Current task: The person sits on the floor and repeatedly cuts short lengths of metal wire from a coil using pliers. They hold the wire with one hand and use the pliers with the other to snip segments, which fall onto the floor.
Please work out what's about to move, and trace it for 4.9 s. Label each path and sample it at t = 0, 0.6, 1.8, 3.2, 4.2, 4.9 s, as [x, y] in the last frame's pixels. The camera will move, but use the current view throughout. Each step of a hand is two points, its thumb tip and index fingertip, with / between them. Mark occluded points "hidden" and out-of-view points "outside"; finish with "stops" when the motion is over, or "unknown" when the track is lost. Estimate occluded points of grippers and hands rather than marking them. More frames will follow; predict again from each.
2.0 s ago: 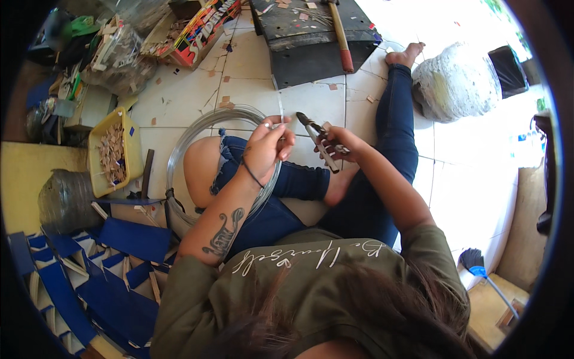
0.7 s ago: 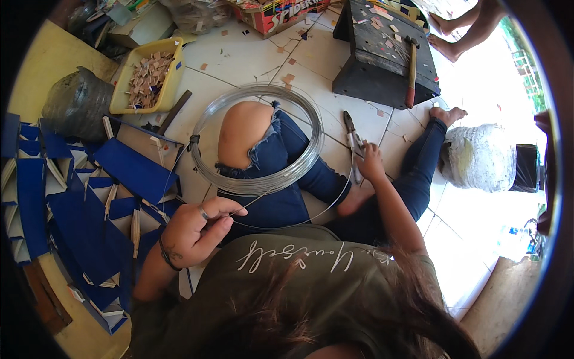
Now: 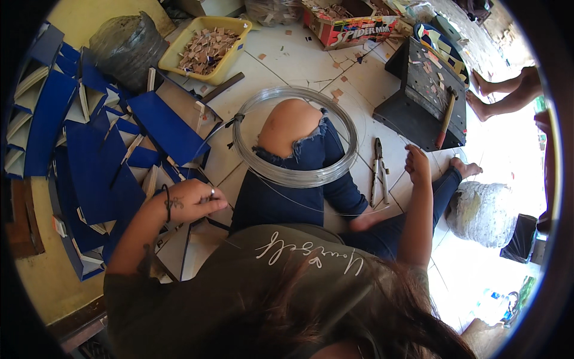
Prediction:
long strand of metal wire: [334, 214] [379, 232] [431, 121] [407, 313] [373, 317] [328, 307]
coil of silver wire: [295, 137] [298, 135] [326, 139] [321, 137] [305, 132] [305, 132]
left hand: [225, 204]/[227, 203] [278, 99]/[276, 93] [357, 83]/[359, 64] [299, 167]/[303, 157] [236, 251]/[221, 231] [94, 83]/[128, 70]
right hand: [409, 146]/[405, 148] [447, 174]/[442, 175] [440, 150]/[437, 149] [441, 294]/[436, 293] unknown

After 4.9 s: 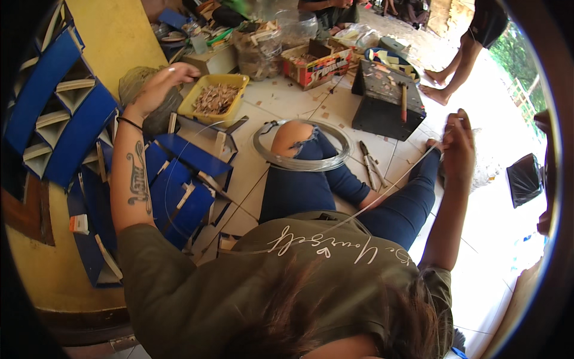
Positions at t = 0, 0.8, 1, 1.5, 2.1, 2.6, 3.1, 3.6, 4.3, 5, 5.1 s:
metal cutting pliers: [370, 162] [370, 162] [370, 162] [370, 162] [370, 162] [364, 167] [386, 161] [384, 164] [395, 174] [381, 164] [380, 165]
long strand of metal wire: [366, 208] [319, 183] [334, 183] [347, 183] [367, 173] [363, 151] [357, 170] [354, 179] stops
left hand: [184, 72]/[198, 77] [272, 230]/[273, 233] [233, 272]/[241, 265] [360, 131]/[360, 130] [372, 171]/[373, 176] [363, 145]/[369, 150] [364, 148]/[371, 160] [359, 152]/[364, 157] [356, 154]/[361, 157] [369, 156]/[373, 163] [368, 156]/[372, 163]
right hand: [455, 120]/[456, 109] [371, 85]/[365, 86] [373, 108]/[365, 107] [360, 159]/[353, 164] [378, 155]/[371, 158] [366, 187]/[373, 176] [387, 182]/[382, 171] [387, 187]/[382, 177] [391, 184]/[388, 182] [384, 185]/[381, 173] [385, 186]/[381, 174]

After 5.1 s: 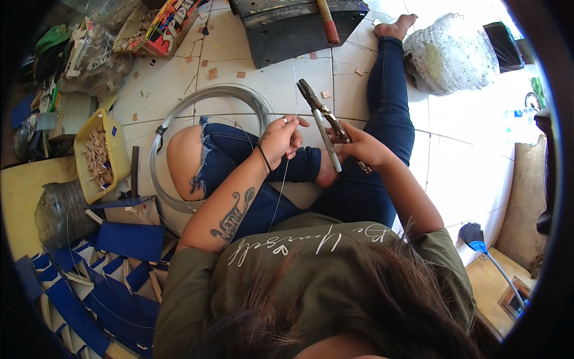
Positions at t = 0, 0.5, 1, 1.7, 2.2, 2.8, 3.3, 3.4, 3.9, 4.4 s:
metal cutting pliers: [322, 116] [321, 112] [320, 116] [320, 113] [315, 111] [310, 114] [313, 115] [312, 117] [311, 121] [321, 107]
left hand: [297, 120]/[308, 126] [298, 121]/[308, 130] [298, 121]/[307, 130] [299, 116]/[308, 124] [292, 128]/[297, 130] stops
right hand: [340, 151]/[328, 128] [344, 148]/[329, 128] [342, 149]/[327, 129] [335, 145]/[327, 130] [322, 134]/[322, 133] [313, 134]/[316, 134] [321, 137]/[316, 134] [326, 141]/[317, 134] [327, 147]/[320, 143] [327, 134]/[324, 134]

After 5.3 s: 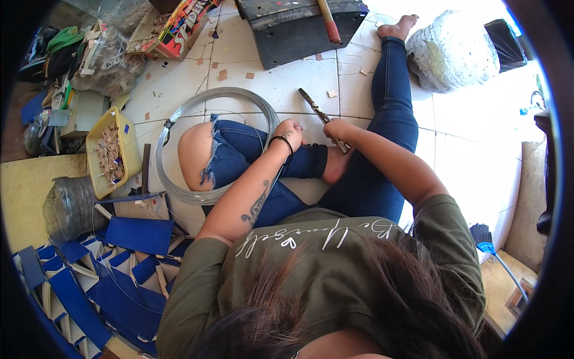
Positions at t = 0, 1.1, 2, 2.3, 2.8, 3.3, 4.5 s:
metal cutting pliers: [321, 116] [320, 116] [325, 116] [322, 118] [314, 107] stops
long strand of metal wire: [283, 167] [278, 163] [302, 125] [281, 169] [286, 155] [288, 150] [292, 147]
left hand: [297, 127]/[301, 128] [298, 119]/[304, 120] [300, 126]/[302, 129] [299, 126]/[301, 128] [288, 109]/[290, 109] [291, 112]/[293, 111] [295, 109]/[299, 110]
right hand: [327, 133]/[329, 136] [337, 141]/[327, 139] [331, 137]/[332, 139] [330, 137]/[331, 141] [323, 125]/[332, 110] [341, 69]/[354, 62] [328, 80]/[335, 66]

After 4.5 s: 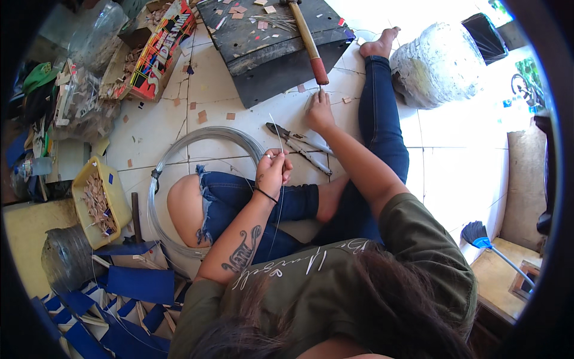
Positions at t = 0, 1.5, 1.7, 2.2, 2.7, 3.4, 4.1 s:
hammer with wooden handle and red grip: [308, 39] [295, 20] [260, 39] [260, 39] [254, 33] [319, 28] [336, 45]
left hand: [283, 153]/[286, 153] [285, 147]/[288, 147] [284, 147]/[288, 146] [286, 146]/[291, 147] [291, 146]/[296, 146] [286, 147]/[291, 146] [274, 147]/[278, 146]
right hand: [311, 109]/[318, 93] [289, 59]/[297, 62] [300, 111]/[307, 112] [272, 7]/[281, 10] [261, 64]/[241, 48] [357, 62]/[348, 52] [318, 158]/[313, 135]

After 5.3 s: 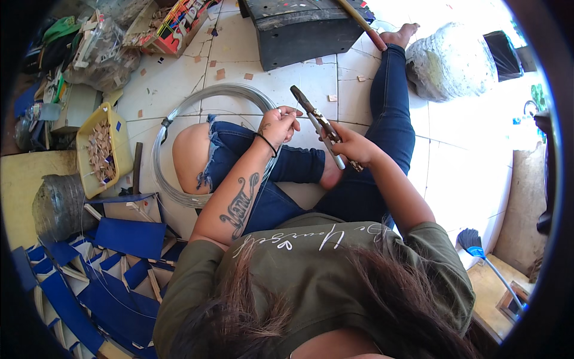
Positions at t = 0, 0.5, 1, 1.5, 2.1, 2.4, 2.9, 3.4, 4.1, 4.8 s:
metal cutting pliers: [317, 119] [317, 122] [325, 116] [321, 118] [320, 120] [314, 120] [323, 115] [320, 122] [302, 107] [302, 111]
left hand: [295, 113]/[301, 115] [295, 114]/[300, 116] [298, 122]/[299, 124] [296, 123]/[295, 126] [291, 113]/[294, 115] [294, 112]/[297, 114] [297, 121]/[299, 123] [295, 123]/[297, 125] [292, 112]/[292, 115] [290, 113]/[290, 115]
right hand: [334, 149]/[323, 136] [324, 148]/[321, 139] [329, 137]/[328, 139] [325, 137]/[327, 143] [331, 143]/[317, 132] [329, 146]/[315, 135] [327, 138]/[322, 136] [323, 140]/[325, 142] [304, 125]/[315, 111] [365, 114]/[365, 115]

